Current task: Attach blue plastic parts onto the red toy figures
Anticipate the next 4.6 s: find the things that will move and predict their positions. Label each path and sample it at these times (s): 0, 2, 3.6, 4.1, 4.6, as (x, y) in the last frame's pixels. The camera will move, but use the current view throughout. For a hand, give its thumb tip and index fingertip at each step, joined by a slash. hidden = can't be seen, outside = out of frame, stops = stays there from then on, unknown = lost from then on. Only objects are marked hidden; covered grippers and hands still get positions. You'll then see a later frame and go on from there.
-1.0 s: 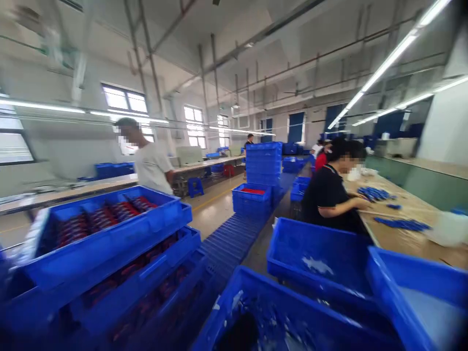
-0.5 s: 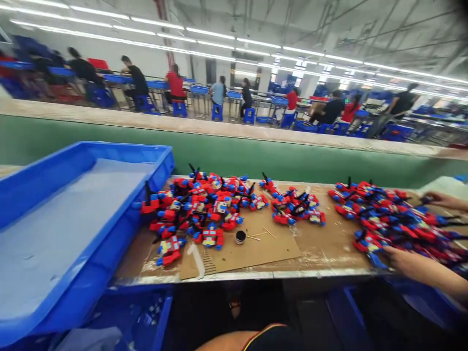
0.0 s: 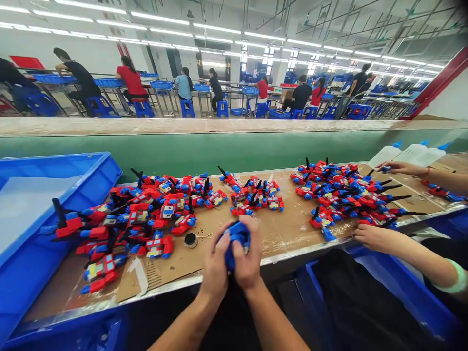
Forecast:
handful of blue plastic parts: (236, 242) hidden hidden (263, 221) (263, 221)
handful of blue plastic parts: hidden hidden outside outside (199, 279)
handful of blue plastic parts: hidden outside outside (154, 322) (268, 233)
left hand: (223, 235)/(228, 227) outside outside unknown
right hand: (233, 242)/(234, 223) outside outside outside (257, 231)/(268, 219)

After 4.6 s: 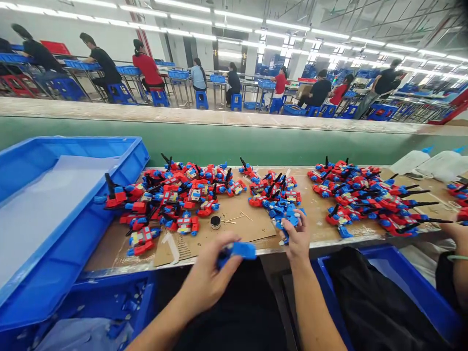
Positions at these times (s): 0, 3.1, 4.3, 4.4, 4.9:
handful of blue plastic parts: hidden hidden (93, 337) (98, 323) (69, 346)
left hand: (231, 258)/(233, 244) outside outside outside outside

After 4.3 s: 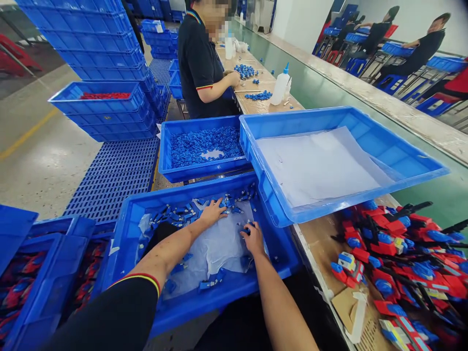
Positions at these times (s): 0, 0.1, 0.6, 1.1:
handful of blue plastic parts: (222, 206) (220, 202) (205, 218) hidden
handful of blue plastic parts: (247, 231) (254, 231) (266, 252) hidden
left hand: (226, 215)/(225, 210) (227, 208)/(225, 205) (208, 193)/(218, 196) unknown
right hand: (243, 233)/(242, 230) (248, 229)/(249, 228) (268, 244)/(263, 240) unknown

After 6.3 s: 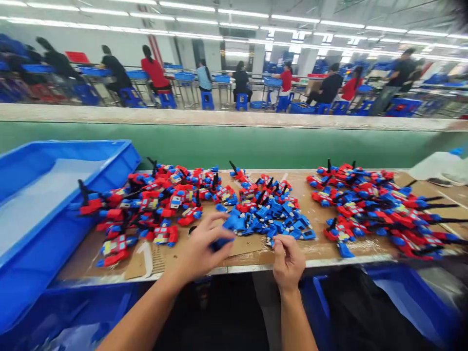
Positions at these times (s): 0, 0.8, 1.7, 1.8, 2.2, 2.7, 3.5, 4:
red toy robot figure: (116, 250) (116, 250) (91, 253) (70, 263) (108, 254) (116, 254) stops
blue plastic leg piece: hidden (189, 259) (226, 227) (213, 228) (195, 218) (191, 225) (196, 220) (195, 220)
left hand: (244, 227)/(245, 222) (171, 246)/(188, 239) (105, 251)/(94, 242) (89, 260)/(77, 251) (107, 262)/(113, 253) (112, 253)/(123, 242) (110, 253)/(120, 240) (110, 253)/(120, 239)
right hand: (278, 242)/(272, 243) (198, 276)/(192, 262) (220, 230)/(228, 223) (209, 230)/(219, 219) (194, 223)/(195, 210) (193, 230)/(187, 219) (194, 226)/(194, 214) (193, 225)/(194, 213)

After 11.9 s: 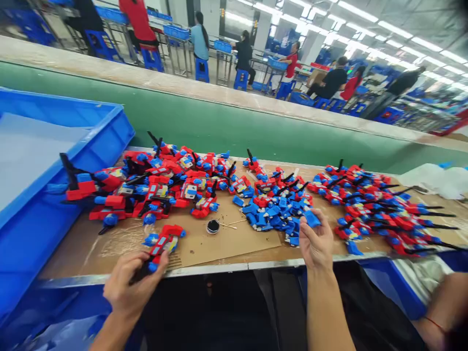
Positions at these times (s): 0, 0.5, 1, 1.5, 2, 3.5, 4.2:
red toy robot figure: (165, 244) (162, 246) (159, 248) (160, 262) (166, 258) (205, 251) (199, 239)
blue plastic leg piece: (312, 219) (264, 227) (225, 216) (218, 221) (219, 219) (219, 230) (216, 213)
left hand: (166, 253)/(146, 266) (150, 241)/(136, 245) (158, 242)/(152, 231) (140, 260)/(150, 243) (143, 256)/(152, 239) (195, 262)/(181, 242) (214, 229)/(199, 226)
right hand: (301, 220)/(310, 211) (257, 230)/(264, 219) (220, 221)/(221, 208) (218, 226)/(214, 213) (217, 225)/(215, 212) (213, 237)/(215, 221) (229, 252)/(232, 215)

